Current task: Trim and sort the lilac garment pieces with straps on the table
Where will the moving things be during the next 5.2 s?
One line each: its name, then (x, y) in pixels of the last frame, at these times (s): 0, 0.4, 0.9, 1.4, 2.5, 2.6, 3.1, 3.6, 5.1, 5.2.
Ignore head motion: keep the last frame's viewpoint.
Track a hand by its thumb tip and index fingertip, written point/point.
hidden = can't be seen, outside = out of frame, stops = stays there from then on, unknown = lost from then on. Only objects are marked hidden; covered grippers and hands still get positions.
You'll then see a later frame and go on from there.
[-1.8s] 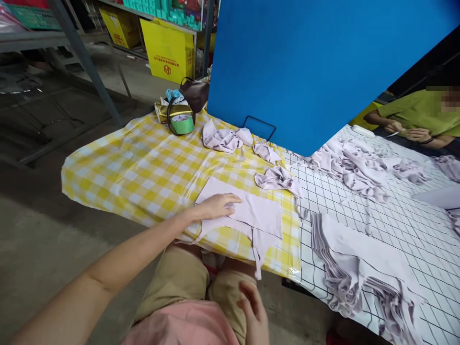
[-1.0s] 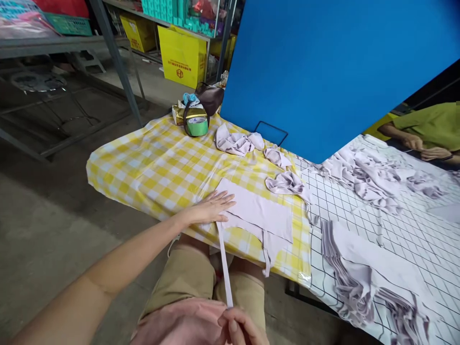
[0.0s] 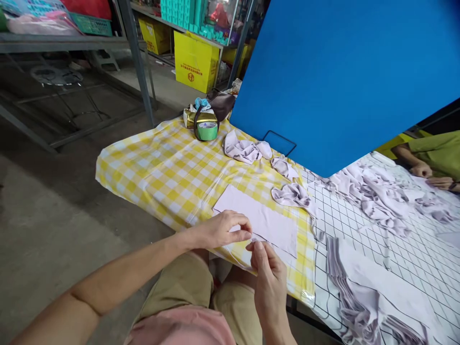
lilac strappy top: (256, 219) (255, 219) (255, 218) (257, 216) (258, 215) (258, 216) (257, 218) (254, 222) (316, 183) (314, 182)
left hand: (253, 237)/(250, 240) (246, 233)/(242, 238) (240, 223)/(237, 227) (239, 218)/(239, 219) (240, 217)/(237, 219) (239, 216)/(237, 219) (233, 217)/(237, 223) (229, 191)/(226, 185) unknown
right hand: (257, 244)/(247, 255) (245, 238)/(240, 243) (246, 228)/(242, 230) (248, 218)/(243, 223) (249, 220)/(242, 223) (247, 219)/(240, 222) (239, 256)/(241, 247) (297, 230)/(297, 232) (404, 197)/(386, 202) (394, 192)/(383, 198)

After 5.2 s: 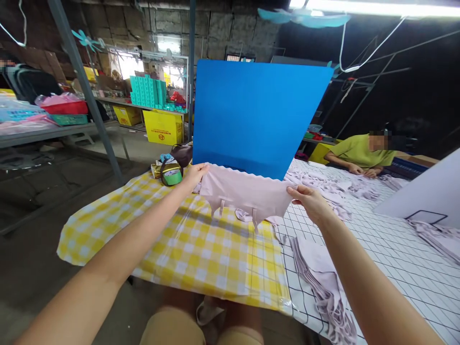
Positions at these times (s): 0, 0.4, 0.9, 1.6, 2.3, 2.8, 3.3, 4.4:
lilac strappy top: (244, 194) (236, 237) (230, 264) (237, 247) (237, 242) stops
left hand: (213, 164)/(210, 173) (194, 232)/(202, 233) (178, 272)/(190, 274) (206, 223)/(202, 229) (209, 298)/(203, 292) (215, 261)/(224, 254) (230, 263)/(238, 254) (249, 270)/(257, 263)
right hand: (285, 186)/(287, 192) (273, 262)/(270, 265) (278, 301)/(269, 297) (272, 238)/(273, 243) (217, 292)/(206, 300) (208, 306)/(200, 305) unknown

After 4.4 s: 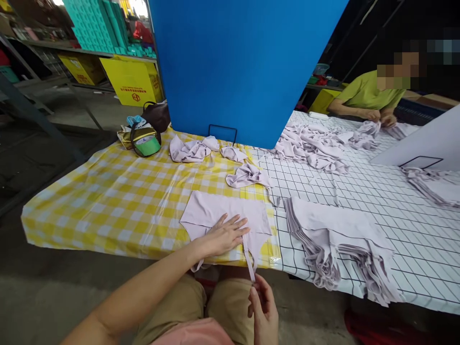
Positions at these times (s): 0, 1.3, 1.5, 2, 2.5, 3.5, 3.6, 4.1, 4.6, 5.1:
lilac strappy top: (227, 214) (371, 253) (378, 254) (339, 225) (335, 224) (311, 207) stops
lilac strappy top: (247, 176) (247, 176) (247, 176) (247, 176) (247, 176) (225, 182) (219, 193) (207, 220) (216, 190) (209, 221)
left hand: (240, 238)/(249, 230) (307, 201)/(295, 203) (320, 210)/(310, 217) (294, 204)/(295, 193) (288, 202)/(291, 191) (198, 148)/(198, 158) (184, 150)/(185, 159) (201, 199)/(207, 185) (169, 160)/(182, 152) (153, 225)/(170, 206)

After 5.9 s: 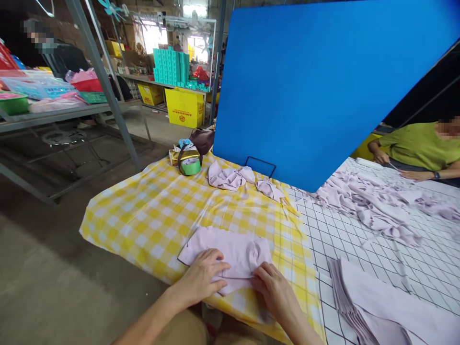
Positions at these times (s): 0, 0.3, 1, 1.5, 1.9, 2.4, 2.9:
lilac strappy top: (230, 257) (232, 262) (245, 285) (253, 302) (256, 294) (258, 250) (273, 269)
left hand: (225, 283)/(231, 269) (215, 264)/(226, 259) (236, 241)/(250, 248) (256, 251)/(255, 258) (265, 276)/(253, 278) (220, 262)/(213, 260) (234, 260)/(216, 256)
right hand: (258, 277)/(253, 283) (265, 265)/(266, 276) (255, 263)/(257, 267) (277, 277)/(260, 293) (282, 295)/(278, 309) (306, 284)/(304, 288) (324, 246)/(331, 259)

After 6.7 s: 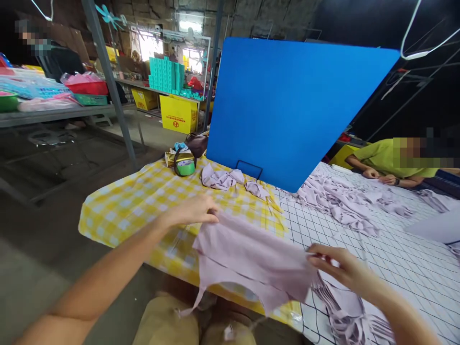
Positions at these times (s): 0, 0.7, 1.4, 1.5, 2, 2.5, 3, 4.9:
lilac strappy top: (253, 259) (243, 242) (239, 238) (240, 236) (234, 235) (233, 234) (232, 233) (240, 233)
left hand: (218, 221)/(212, 223) (216, 217)/(222, 199) (215, 210)/(218, 197) (214, 209)/(218, 196) (262, 243)/(268, 236) (260, 233)/(263, 237) (257, 234)/(261, 235) (268, 261)/(271, 242)

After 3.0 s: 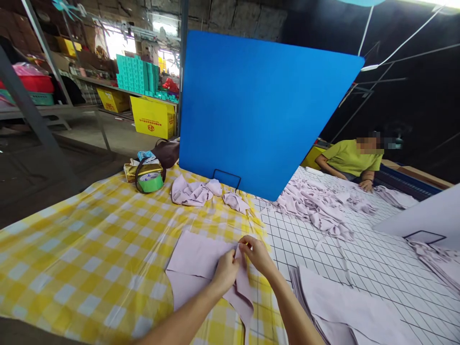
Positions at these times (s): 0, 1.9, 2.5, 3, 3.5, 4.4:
lilac strappy top: (207, 264) (217, 262) (218, 263) (218, 265) (217, 264) (217, 260)
left hand: (237, 260)/(241, 261) (249, 298)/(253, 269) (253, 306)/(255, 271) (257, 302)/(262, 281) (267, 310)/(271, 320) (242, 281)/(246, 288)

